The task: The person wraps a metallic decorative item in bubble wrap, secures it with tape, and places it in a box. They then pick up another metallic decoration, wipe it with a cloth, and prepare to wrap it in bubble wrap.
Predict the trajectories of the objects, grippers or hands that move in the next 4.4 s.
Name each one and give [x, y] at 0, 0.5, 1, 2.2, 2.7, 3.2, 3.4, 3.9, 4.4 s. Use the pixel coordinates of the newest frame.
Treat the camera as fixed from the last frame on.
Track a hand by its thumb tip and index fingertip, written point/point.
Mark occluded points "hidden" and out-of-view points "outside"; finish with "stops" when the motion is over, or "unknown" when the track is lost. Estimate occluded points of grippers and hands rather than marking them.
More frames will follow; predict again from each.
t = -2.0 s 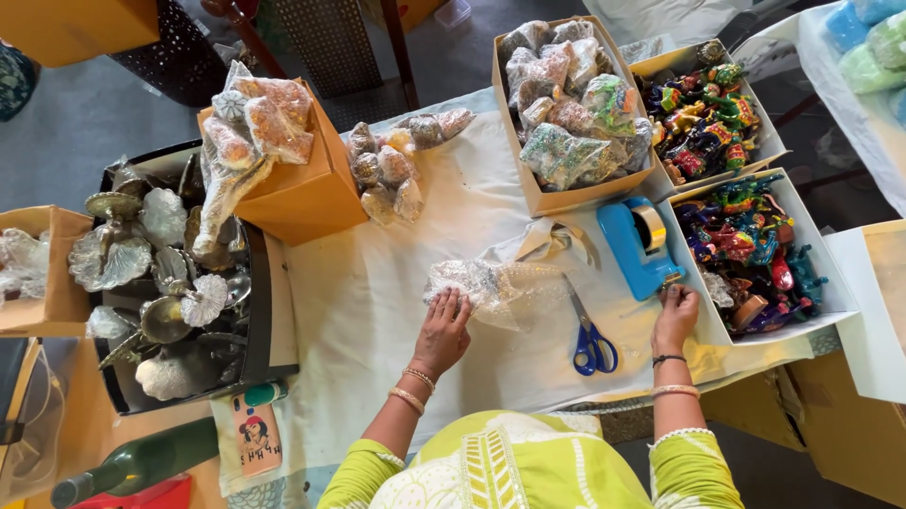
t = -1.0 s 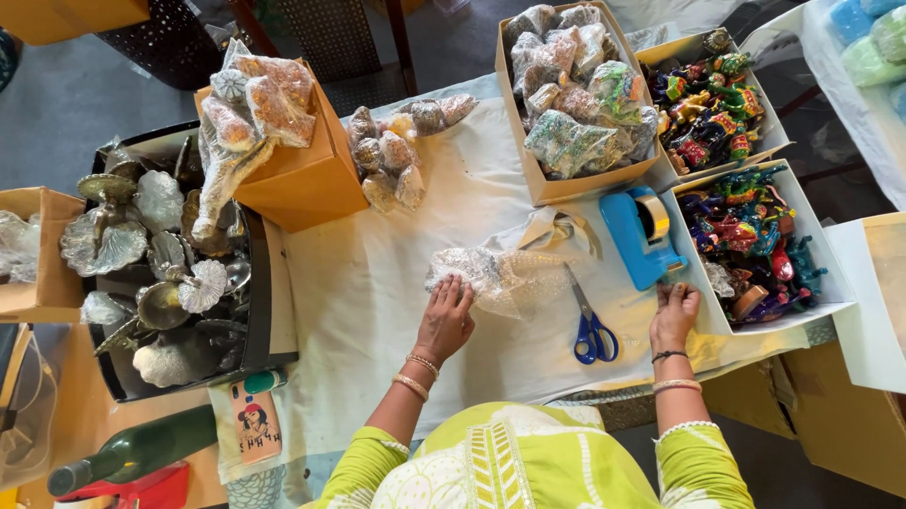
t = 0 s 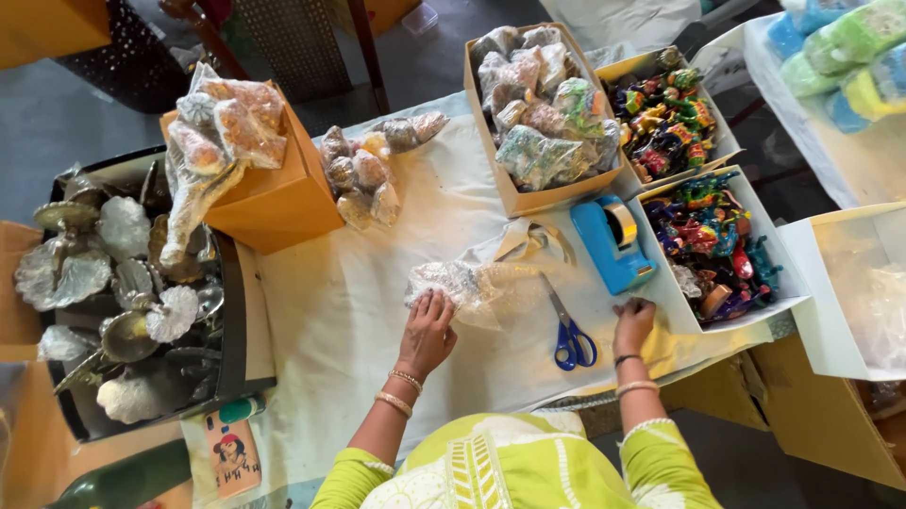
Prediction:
piece of clear tape: [623, 305] [472, 288] hidden hidden hidden hidden hidden hidden hidden
left hand: [446, 327]/[449, 297] [446, 328]/[449, 299] [445, 329]/[445, 298] [444, 326]/[444, 289] [447, 330]/[454, 295] [448, 331]/[456, 303] [452, 333]/[459, 307] [452, 332]/[457, 308] [453, 335]/[456, 320]
right hand: [630, 299]/[632, 298] [469, 292]/[471, 296] [449, 292]/[454, 279] [462, 302]/[455, 287] [480, 303]/[488, 290] [488, 306]/[491, 295] [477, 319]/[466, 296] [474, 301]/[468, 292] [469, 306]/[445, 272]

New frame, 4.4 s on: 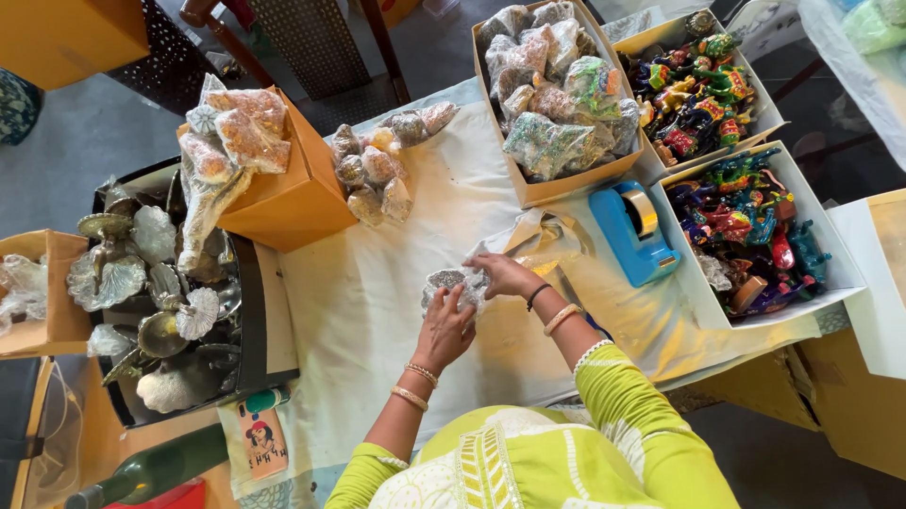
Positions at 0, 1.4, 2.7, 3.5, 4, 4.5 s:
bubble-wrapped metal decoration: [453, 288] [467, 300] [484, 289] [478, 295] [474, 298] [482, 296]
left hand: [469, 326]/[471, 311] [478, 296]/[470, 278] [482, 294]/[470, 282] [476, 292]/[467, 282] [480, 290]/[470, 280] [484, 291]/[473, 279]
right hand: [487, 297]/[462, 262] [478, 297]/[475, 277] [522, 276]/[516, 269] [480, 287]/[483, 282] [481, 285]/[487, 264] [511, 285]/[512, 266]

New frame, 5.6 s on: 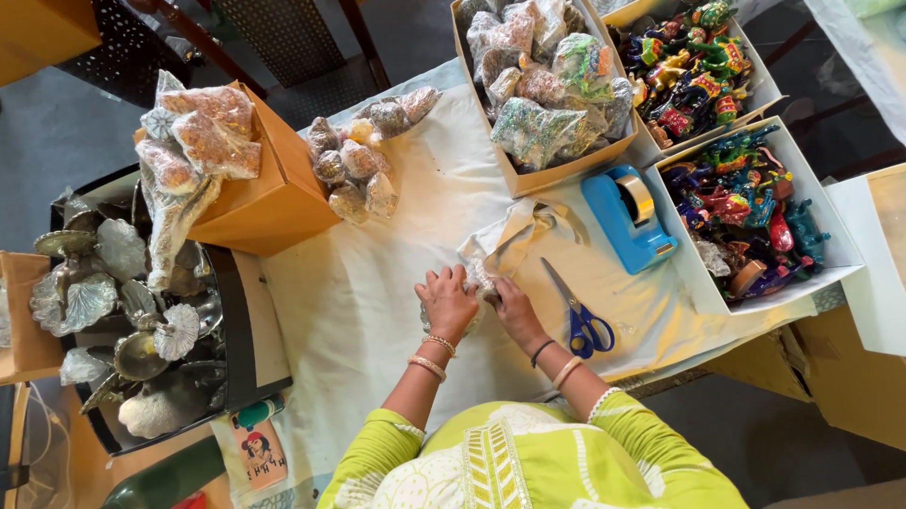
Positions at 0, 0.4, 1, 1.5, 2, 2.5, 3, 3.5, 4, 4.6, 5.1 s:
bubble-wrapped metal decoration: [471, 291] [474, 290] [472, 287] [468, 291] [470, 293] [457, 305] [460, 303] [458, 304] [461, 303] [459, 308] [461, 320]
left hand: [474, 288]/[464, 281] [475, 287]/[462, 279] [476, 287]/[465, 277] [479, 291]/[474, 278] [474, 287]/[470, 272] [449, 307]/[438, 287] [450, 307]/[441, 290] [451, 309]/[445, 291] [450, 307]/[445, 288] [442, 296]/[444, 272] [444, 311]/[453, 272]
right hand: [489, 296]/[488, 278] [487, 290]/[492, 280] [489, 290]/[495, 280] [481, 293]/[483, 271] [476, 286]/[485, 273] [471, 280]/[470, 257] [471, 293]/[463, 262] [473, 288]/[469, 278] [471, 294]/[470, 268] [475, 280]/[470, 270] [474, 306]/[456, 299]

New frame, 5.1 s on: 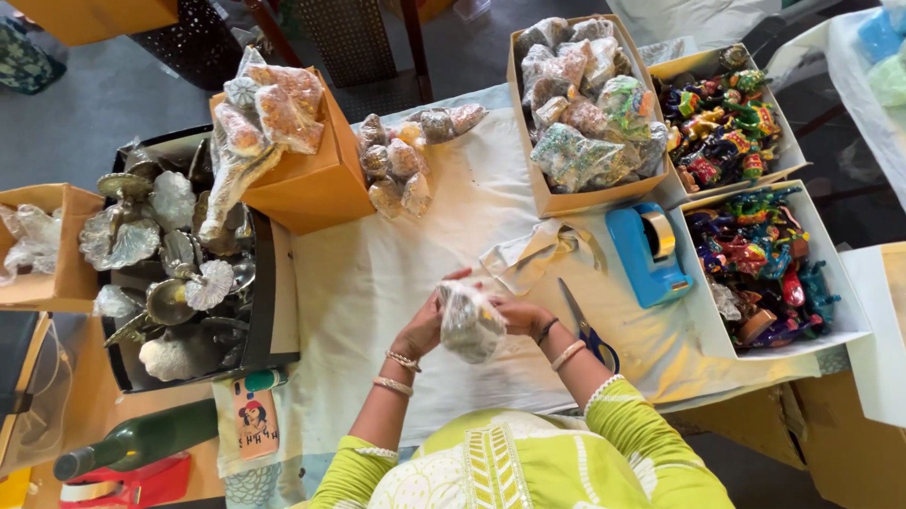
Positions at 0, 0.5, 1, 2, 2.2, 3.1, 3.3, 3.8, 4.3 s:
bubble-wrapped metal decoration: [469, 321] [461, 297] [454, 317] [464, 300] [469, 306] [487, 315] [489, 316] [488, 314] [483, 310]
left hand: [458, 304]/[469, 271] [423, 285]/[432, 276] [414, 292]/[437, 284] [446, 293]/[448, 273] [462, 300]/[466, 280] [487, 308]/[483, 291] [486, 307]/[484, 289] [486, 304]/[483, 288] [467, 297]/[471, 287]
right hand: [480, 312]/[464, 303] [498, 278]/[475, 287] [479, 297]/[478, 267] [477, 289]/[474, 281] [479, 294]/[474, 284] [491, 305]/[491, 295] [492, 302]/[494, 295] [494, 297]/[494, 289] [497, 296]/[500, 285]

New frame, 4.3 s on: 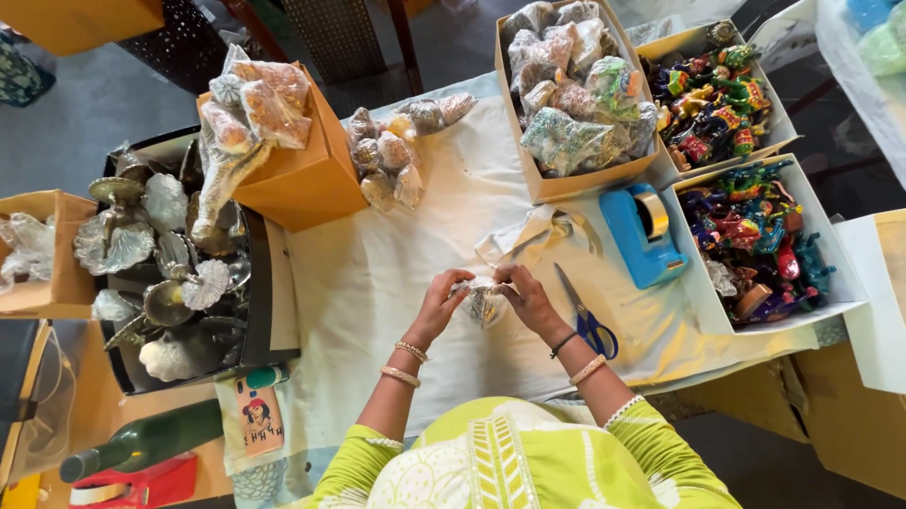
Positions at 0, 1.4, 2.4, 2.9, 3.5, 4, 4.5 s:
piece of clear tape: hidden hidden hidden [651, 251] [663, 256] [668, 265] [669, 279]
left hand: [467, 289]/[471, 279] [470, 287]/[475, 277] [486, 288]/[488, 279] [487, 296]/[490, 288] stops
right hand: [497, 287]/[499, 275] [494, 289]/[495, 281] [672, 253]/[678, 249] [659, 255]/[664, 256] [670, 255]/[671, 256] [672, 269]/[683, 260] [666, 268]/[686, 267]

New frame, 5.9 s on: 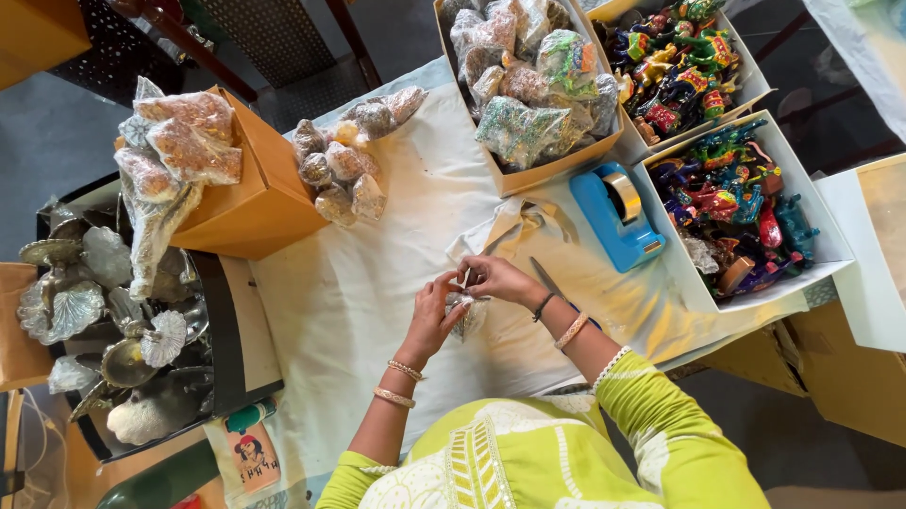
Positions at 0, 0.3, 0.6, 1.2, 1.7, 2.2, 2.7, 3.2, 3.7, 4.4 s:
bubble-wrapped metal decoration: [466, 314] [468, 313] [468, 311] [470, 310] [416, 282] [301, 269] [282, 256] [273, 265] stops
white wiping cloth: [508, 229] [508, 229] [508, 229] [508, 229] [508, 229] [508, 229] [508, 229] [508, 229] [486, 245] [443, 288]
left hand: [468, 305]/[458, 272] [470, 306]/[459, 275] [469, 305]/[461, 286] [473, 307]/[472, 290] [385, 283]/[385, 271] [267, 261]/[261, 258] [247, 241]/[231, 238] [320, 304]/[289, 287] [311, 325]/[290, 310] [139, 344]/[123, 327]
right hand: [466, 292]/[459, 278] [470, 297]/[466, 284] [474, 297]/[472, 292] [481, 304]/[479, 293] [546, 265]/[542, 259] [579, 227]/[563, 240] [567, 227]/[557, 242] [555, 236]/[550, 247] [479, 266]/[479, 227] [462, 315]/[439, 284]

